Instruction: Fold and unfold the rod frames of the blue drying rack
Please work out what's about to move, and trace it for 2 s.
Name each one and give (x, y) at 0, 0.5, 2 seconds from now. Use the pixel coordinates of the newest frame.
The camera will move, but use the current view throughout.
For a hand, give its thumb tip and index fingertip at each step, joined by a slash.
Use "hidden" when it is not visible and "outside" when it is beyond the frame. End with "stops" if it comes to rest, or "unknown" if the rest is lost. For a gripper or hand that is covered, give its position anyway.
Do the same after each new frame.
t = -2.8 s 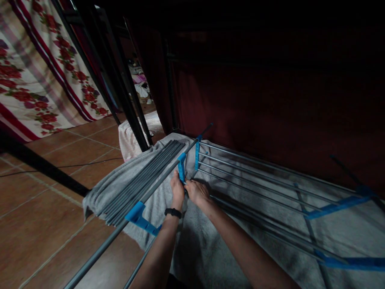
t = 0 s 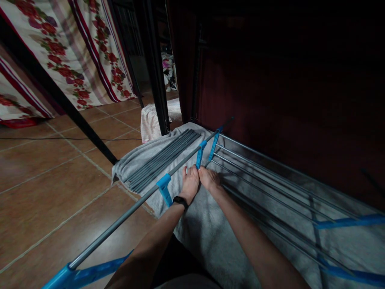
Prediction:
left hand: (195, 175)/(199, 167) (195, 175)/(198, 170) (195, 164)/(198, 163)

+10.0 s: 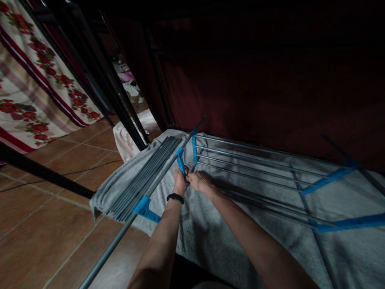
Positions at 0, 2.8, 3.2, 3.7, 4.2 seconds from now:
gray metal rack with blue brackets: (233, 194) (245, 195) (245, 194) (237, 192) (238, 192)
left hand: (184, 165)/(185, 172) (181, 164)/(180, 166) (178, 164)/(181, 166) (178, 169)/(185, 171) (204, 186)/(205, 178)
right hand: (187, 179)/(187, 180) (245, 197)/(251, 196) (244, 196)/(250, 197) (246, 197)/(251, 198) (246, 198)/(253, 200)

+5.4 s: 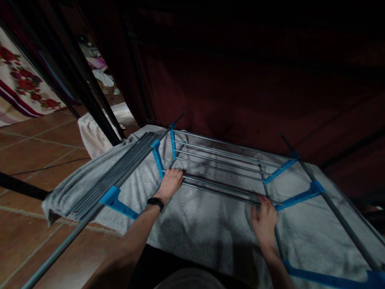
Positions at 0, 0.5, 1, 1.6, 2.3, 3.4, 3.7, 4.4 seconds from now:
left hand: (182, 178)/(183, 178) (185, 180)/(185, 177) (186, 177)/(184, 178) (187, 176)/(185, 176) (182, 175)/(181, 175) (178, 178)/(182, 174) (174, 181)/(178, 171) (195, 134)/(200, 128)

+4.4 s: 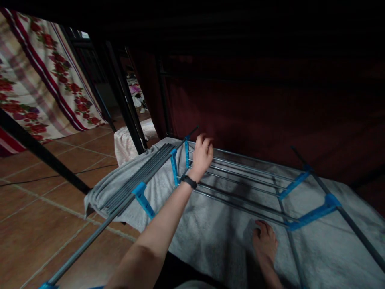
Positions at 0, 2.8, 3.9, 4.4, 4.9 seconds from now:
gray metal rod: hidden hidden (234, 181) (221, 212) (211, 214)
right hand: (257, 231)/(255, 223) (257, 229)/(254, 221) (258, 229)/(254, 221) (260, 231)/(257, 221) (276, 237)/(273, 234)

